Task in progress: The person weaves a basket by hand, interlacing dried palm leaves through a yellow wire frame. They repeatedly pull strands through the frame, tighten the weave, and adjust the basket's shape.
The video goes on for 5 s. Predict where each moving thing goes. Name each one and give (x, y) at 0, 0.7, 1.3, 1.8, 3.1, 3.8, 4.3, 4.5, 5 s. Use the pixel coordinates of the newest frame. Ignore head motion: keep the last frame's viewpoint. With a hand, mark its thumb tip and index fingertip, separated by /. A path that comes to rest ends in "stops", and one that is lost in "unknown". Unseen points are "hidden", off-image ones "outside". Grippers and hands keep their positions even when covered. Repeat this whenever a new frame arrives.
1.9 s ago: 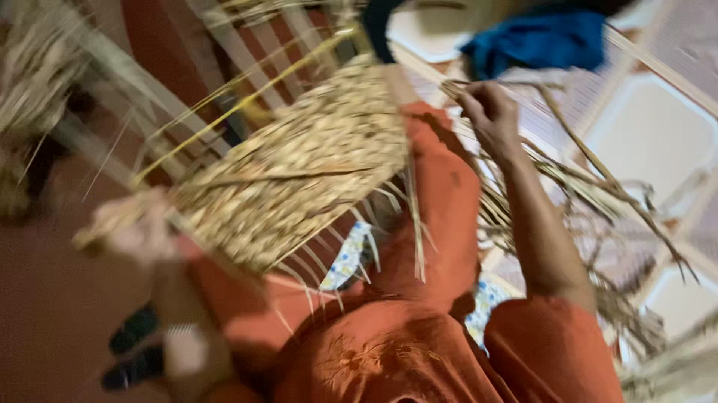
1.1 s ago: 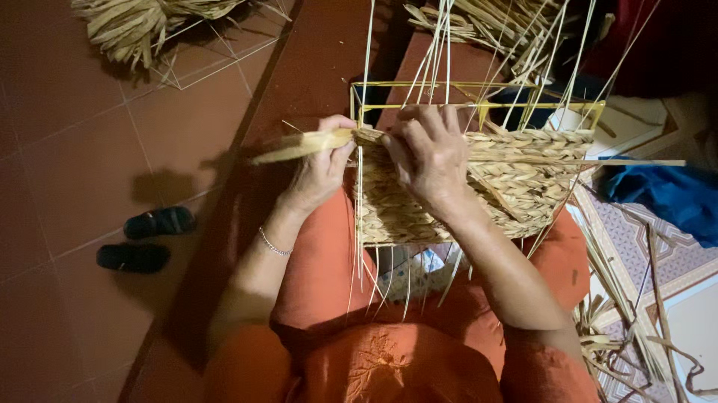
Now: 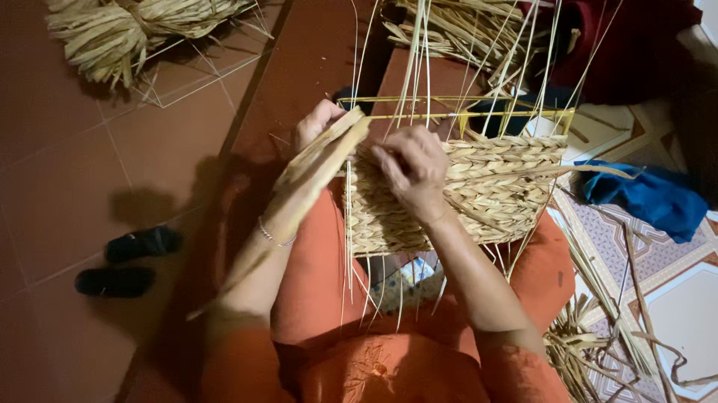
woven basket with yellow wire frame: (458, 181) (448, 181) (450, 180) (446, 180) (447, 184) (452, 178) (446, 180) (451, 183) (441, 186)
bunch of long dried palm strands: (314, 168) (462, 106) (473, 145) (480, 145) (452, 142) (442, 174) (451, 165) (462, 137) (463, 136)
left hand: (365, 124)/(354, 119) (375, 138)/(375, 131) (370, 119)/(343, 68) (378, 120)/(377, 120) (404, 152)/(398, 137) (385, 111)/(381, 101) (390, 117)/(396, 121) (392, 131)/(408, 119) (413, 126)/(403, 127)
right hand: (374, 142)/(383, 144) (417, 135)/(438, 129) (489, 154)/(514, 163) (439, 172)/(462, 145) (424, 138)/(420, 136) (418, 135)/(441, 136) (451, 175)/(451, 162) (471, 133)/(471, 131) (465, 130)/(462, 126)

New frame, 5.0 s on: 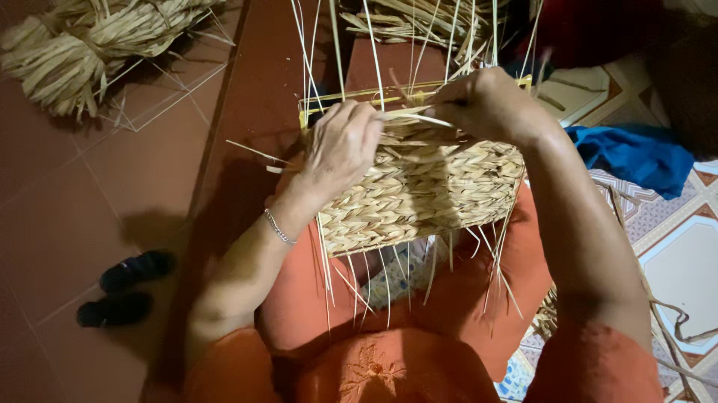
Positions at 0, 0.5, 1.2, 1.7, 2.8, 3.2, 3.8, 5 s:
bunch of long dried palm strands: (432, 121) (437, 121) (461, 137) (455, 133) (453, 121) (454, 130) (455, 129) (441, 108)
left hand: (380, 117)/(372, 120) (364, 131)/(359, 133) (359, 102)/(363, 93) (363, 109)/(368, 112) (397, 122)/(390, 122) (390, 120)/(385, 118) (375, 106)/(386, 104) (404, 136)/(397, 132)
right hand: (432, 115)/(430, 111) (388, 109)/(409, 105) (544, 124)/(556, 123) (441, 167)/(450, 140) (442, 116)/(441, 109) (413, 111)/(434, 109) (445, 147)/(443, 135) (457, 94)/(462, 91)

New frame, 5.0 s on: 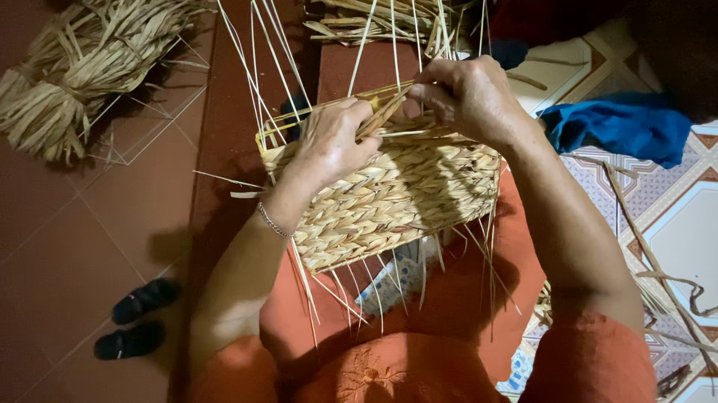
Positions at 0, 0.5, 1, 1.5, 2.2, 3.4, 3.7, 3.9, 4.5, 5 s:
woven basket with yellow wire frame: (385, 175) (385, 175) (383, 169) (380, 173) (385, 178) (384, 188) (367, 186) (362, 178) stops
bunch of long dried palm strands: (404, 103) (421, 119) (418, 122) (414, 148) (397, 113) (386, 107) (382, 127) (384, 138) (339, 148) (317, 126)
left hand: (372, 136)/(365, 132) (361, 115)/(360, 119) (352, 111)/(351, 112) (348, 107)/(350, 106) (364, 152)/(365, 152) (341, 131)/(357, 124) (332, 178)/(359, 160) (342, 178)/(354, 173) (309, 135)/(315, 136) (277, 96)/(290, 111)
right hand: (415, 87)/(421, 83) (415, 114)/(428, 94) (388, 116)/(401, 103) (436, 158)/(435, 150) (383, 136)/(378, 127) (374, 150)/(373, 140) (359, 184)/(355, 175) (356, 191)/(352, 180) (380, 177)/(368, 159) (361, 177)/(364, 163)

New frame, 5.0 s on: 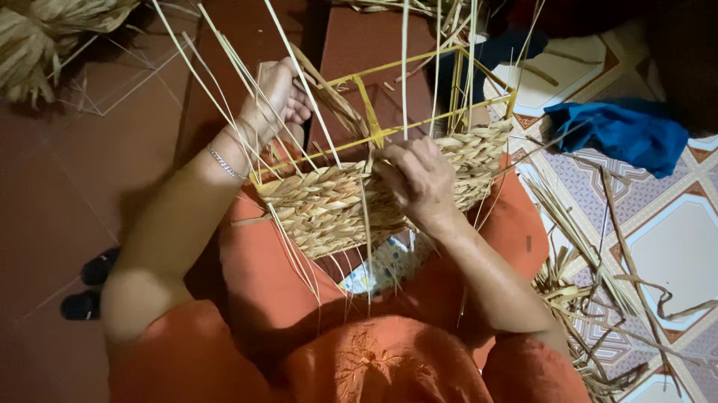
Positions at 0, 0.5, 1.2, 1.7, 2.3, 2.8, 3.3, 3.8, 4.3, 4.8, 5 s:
bunch of long dried palm strands: (334, 103) (361, 99) (362, 97) hidden hidden hidden hidden hidden hidden hidden hidden
left hand: (293, 63)/(304, 81) (315, 93)/(298, 115) (357, 138)/(364, 136) (375, 148)/(359, 152) (273, 68)/(282, 65) (400, 117)/(411, 108) (405, 129)/(411, 116) (397, 99)/(395, 98) (384, 124)/(389, 128) (370, 138)/(378, 128) (367, 130)/(378, 116)
right hand: (378, 166)/(384, 152) (379, 160)/(388, 154) (401, 127)/(386, 124) (394, 115)/(385, 111) (419, 79)/(419, 62) (416, 79)/(446, 86) (450, 117)/(461, 104) (465, 96)/(471, 94) (417, 140)/(404, 137) (533, 150)/(514, 149) (622, 157)/(607, 149)

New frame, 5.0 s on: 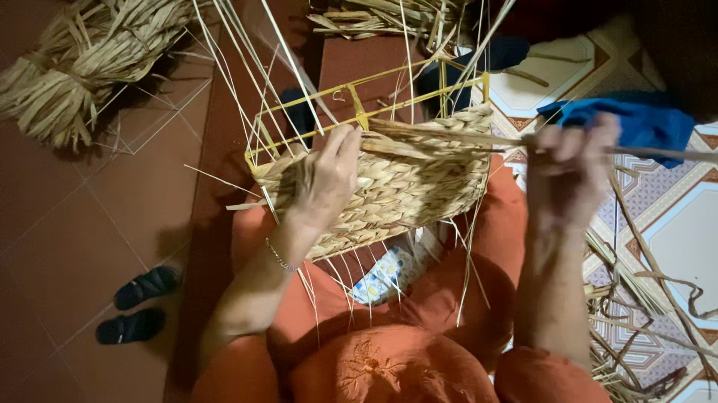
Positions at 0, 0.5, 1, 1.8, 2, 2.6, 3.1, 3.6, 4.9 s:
left hand: (349, 146)/(357, 131) (350, 138)/(360, 126) (353, 149)/(362, 146) (353, 147)/(351, 140) (371, 130)/(359, 123) (380, 157)/(383, 133) (376, 139)/(377, 142) (373, 114)/(372, 110) (365, 124)/(363, 119)
right hand: (590, 136)/(574, 131) (430, 152)/(426, 132) (412, 152)/(417, 149) (419, 155)/(410, 141) (408, 153)/(414, 147) (418, 129)/(418, 115) (404, 122)/(430, 120) (527, 125)/(539, 123) (535, 219)/(541, 221)

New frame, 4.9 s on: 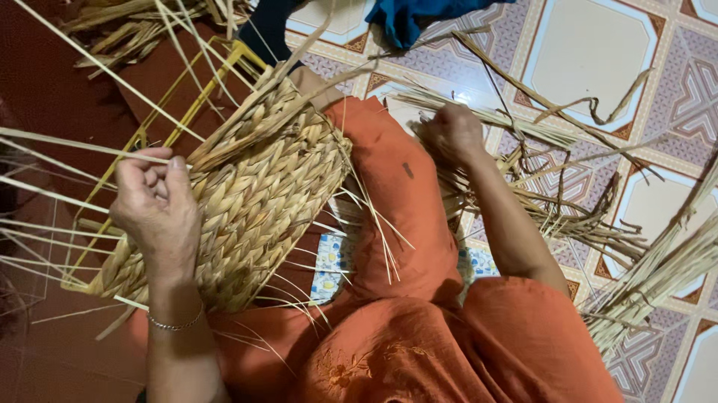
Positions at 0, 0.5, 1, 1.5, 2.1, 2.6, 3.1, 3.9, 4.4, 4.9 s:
woven basket with yellow wire frame: (224, 190) (216, 197) (215, 201) (199, 209) (197, 212) (200, 210) (193, 211) (198, 206) (199, 211) (183, 218)
dried palm leaf strand: (505, 185) (490, 141) (406, 110) (300, 129) (284, 107) (286, 114) (284, 74) (290, 89) (308, 104) (304, 48)
left hand: (176, 160)/(168, 158) (178, 157)/(175, 155) (187, 169)/(188, 169) (204, 177)/(202, 182) (182, 147)/(139, 127) (197, 141)/(198, 120) (220, 148)/(211, 135) (187, 120)/(147, 96) (212, 99)/(206, 87) (236, 146)/(222, 114)
right hand: (432, 124)/(438, 121) (436, 110)/(429, 96) (319, 61)/(318, 65) (210, 149)/(216, 135) (230, 148)/(223, 130) (263, 149)/(261, 135) (209, 111)/(210, 98) (239, 110)/(246, 88) (259, 134)/(253, 121) (215, 112)/(207, 98)

